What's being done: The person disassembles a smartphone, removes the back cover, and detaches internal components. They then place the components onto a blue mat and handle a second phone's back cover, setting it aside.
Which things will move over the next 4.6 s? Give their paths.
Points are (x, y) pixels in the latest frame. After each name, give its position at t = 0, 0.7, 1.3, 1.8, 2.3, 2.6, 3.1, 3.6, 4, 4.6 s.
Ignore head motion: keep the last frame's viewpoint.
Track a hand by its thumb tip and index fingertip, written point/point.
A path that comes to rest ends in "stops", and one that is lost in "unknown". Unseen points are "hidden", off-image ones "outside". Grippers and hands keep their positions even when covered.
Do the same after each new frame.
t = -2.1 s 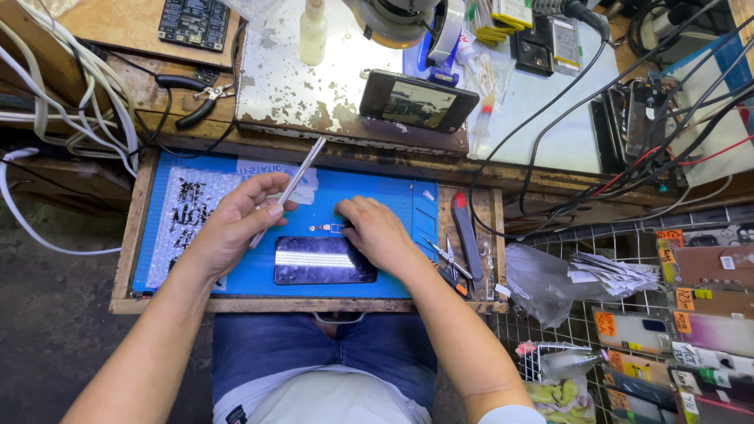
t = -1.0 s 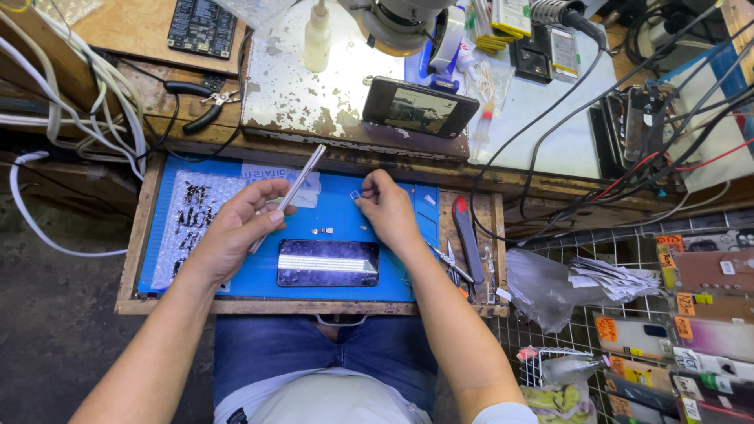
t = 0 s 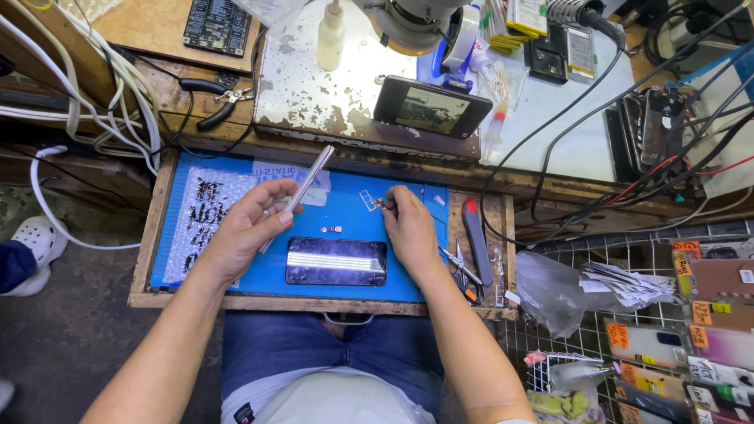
silver-lilac phone back cover: (300, 194) (294, 190) (290, 183) (312, 193) (343, 199) (348, 201) (353, 200) stops
silver phone midframe: (303, 196) (300, 192) (295, 184) (317, 196) (336, 199) (348, 196) (370, 192) (378, 197) (378, 200) (375, 207)
tiny phone component with flex cable: (332, 230) hidden hidden (376, 206) stops
left hand: (290, 217)/(295, 188) (282, 207)/(300, 187) (274, 196)/(297, 176) (304, 214)/(318, 179) (347, 233)/(338, 175) (354, 238)/(340, 178) (362, 241)/(343, 177) (366, 242)/(351, 176) (359, 243)/(347, 179) (353, 237)/(346, 187)
right hand: (384, 212)/(390, 200) (367, 215)/(369, 199) (330, 226)/(328, 211) (379, 204)/(385, 201) (425, 212)/(426, 226) (456, 221)/(464, 213) (396, 198)/(396, 178) (391, 193)/(387, 180) (390, 187)/(391, 179) (398, 183)/(398, 177)

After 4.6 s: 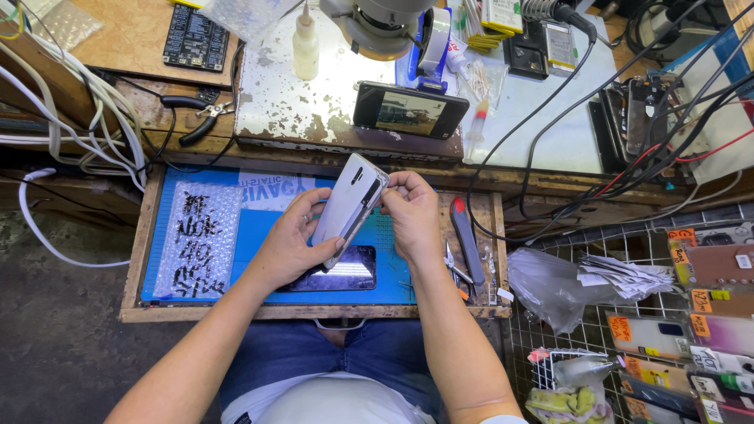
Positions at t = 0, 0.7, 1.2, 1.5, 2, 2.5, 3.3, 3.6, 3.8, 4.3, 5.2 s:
silver-lilac phone back cover: (344, 206) (336, 204) (304, 201) (280, 204) (268, 213) (271, 218) (254, 229) stops
silver phone midframe: (362, 212) (355, 216) (355, 219) (368, 223) (394, 235) (394, 237) (402, 240) (378, 244) (364, 244) (359, 243) (358, 238)
left hand: (341, 244)/(332, 194) (334, 241)/(330, 197) (284, 214)/(311, 195) (253, 204)/(287, 192) (253, 224)/(265, 216) (257, 215)/(249, 195) (341, 237)/(337, 232) (344, 226)/(342, 230) stops
right hand: (383, 187)/(383, 181) (389, 189)/(389, 183) (399, 192)/(397, 187) (413, 198)/(412, 192) (439, 215)/(437, 209) (440, 219)/(438, 212) (447, 223)/(445, 217) (424, 223)/(422, 218) (407, 224)/(407, 219) (406, 223)/(404, 215) (394, 221)/(397, 207)

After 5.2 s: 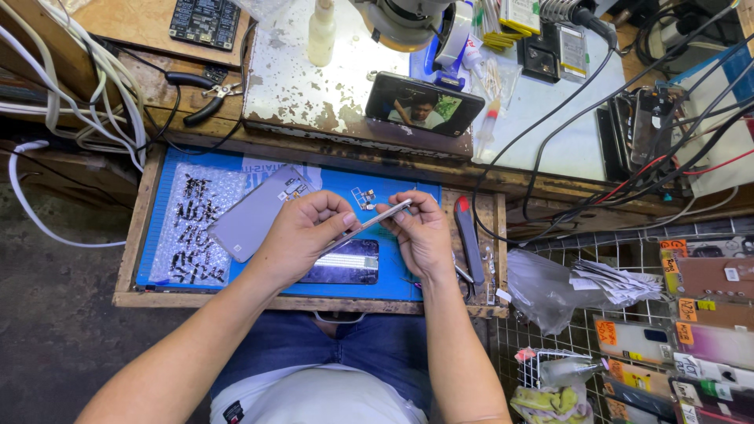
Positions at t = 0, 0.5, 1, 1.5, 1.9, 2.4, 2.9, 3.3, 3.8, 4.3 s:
silver phone midframe: (363, 226) (361, 227) (348, 218) (341, 217) (340, 217) (343, 220) (347, 224) (352, 222) (350, 249) (342, 244)
left hand: (351, 217)/(353, 219) (350, 223)/(352, 226) (329, 198)/(325, 201) (320, 191)/(320, 196) (321, 191)/(322, 194) (326, 194)/(328, 197) (343, 201)/(338, 199) (351, 222)/(348, 215) (342, 244)/(337, 242) (344, 257)/(345, 261)
right hand: (399, 212)/(403, 198) (396, 214)/(400, 201) (392, 212)/(391, 203) (394, 230)/(395, 202) (398, 239)/(404, 209) (424, 235)/(430, 209) (419, 223)/(422, 205) (389, 228)/(393, 214) (392, 268)/(389, 258) (378, 283)/(380, 264)

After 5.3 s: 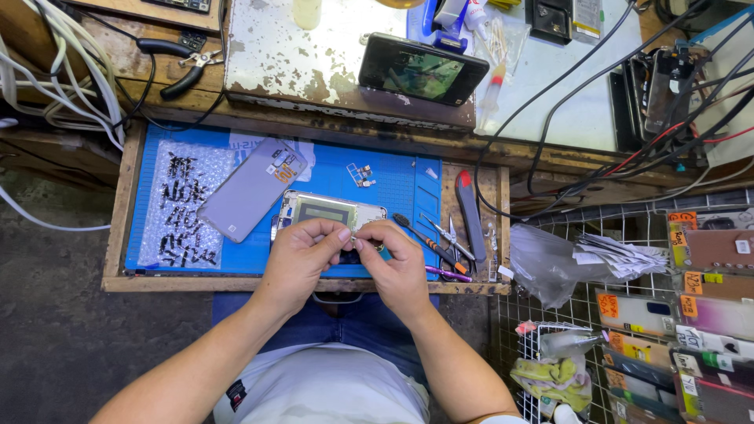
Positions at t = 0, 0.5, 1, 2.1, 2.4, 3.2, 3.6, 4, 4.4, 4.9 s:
left hand: (345, 233)/(353, 238) (343, 244)/(346, 232) (342, 247)/(340, 236) (342, 248)/(338, 241) (337, 240)/(336, 241) (340, 243)/(351, 243) (315, 239)/(320, 225) (320, 252)/(329, 240) stops

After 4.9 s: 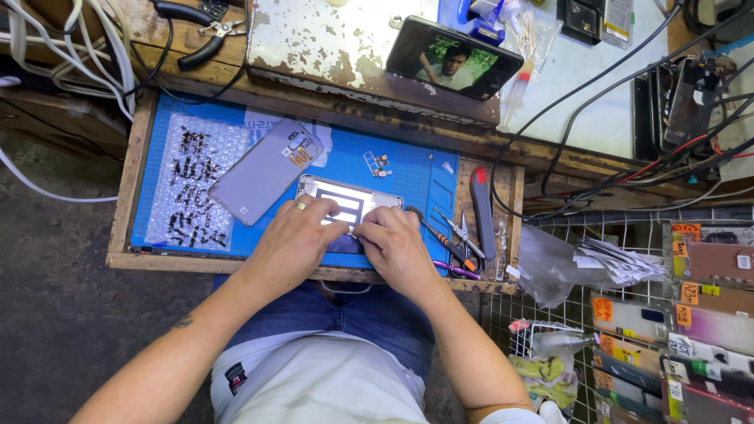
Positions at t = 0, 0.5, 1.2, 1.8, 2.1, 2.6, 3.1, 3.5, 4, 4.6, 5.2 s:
left hand: (327, 239)/(346, 228) (326, 238)/(345, 231) (328, 238)/(349, 228) (328, 238)/(347, 232) (329, 240)/(347, 234) (328, 238)/(342, 228) (331, 238)/(339, 231) (328, 238)/(345, 229) (323, 239)/(347, 223) (324, 240)/(346, 221) (403, 79)/(381, 5)
right hand: (361, 243)/(356, 233) (356, 242)/(357, 235) (359, 243)/(357, 233) (360, 242)/(355, 235) (361, 242)/(356, 235) (360, 244)/(354, 233) (364, 246)/(350, 234) (364, 240)/(357, 227) (521, 174)/(521, 167) (536, 52)/(535, 44) (490, 88)/(513, 59)

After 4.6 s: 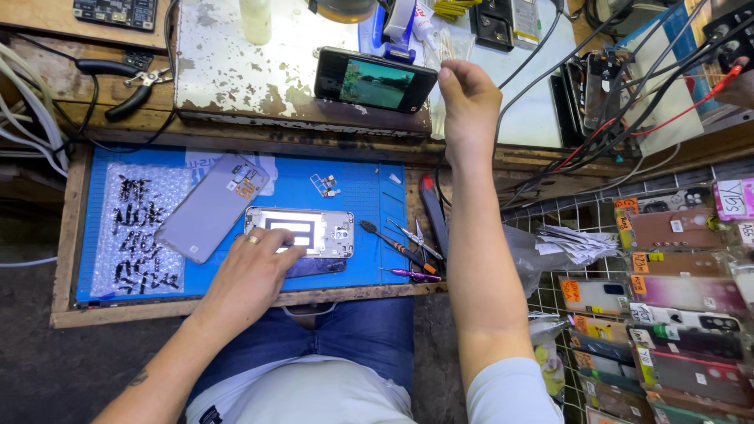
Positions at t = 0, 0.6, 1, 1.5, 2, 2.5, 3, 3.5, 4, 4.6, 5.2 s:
black smartphone playing a video: (376, 80) (373, 78) (328, 80) (305, 75) (306, 77) (306, 78) (306, 79) (306, 78) (303, 80) (358, 82) (362, 85)
left hand: (281, 270)/(300, 248) (329, 109)/(295, 48) (272, 107)/(261, 31) (249, 109)/(233, 28) (253, 111)/(238, 29) (252, 110)/(237, 31) (256, 112)/(237, 31) (251, 113)/(236, 31) (247, 112)/(229, 32) (303, 113)/(302, 40) (282, 200)/(283, 168)
right hand: (443, 70)/(442, 64) (412, 106)/(428, 78) (371, 117)/(388, 81) (418, 67)/(420, 59) (404, 34)/(406, 39) (420, 20)/(418, 21) (420, 32)/(443, 24) (402, 62)/(427, 59) (395, 94)/(418, 77) (408, 107)/(444, 83) (408, 172)/(414, 160)

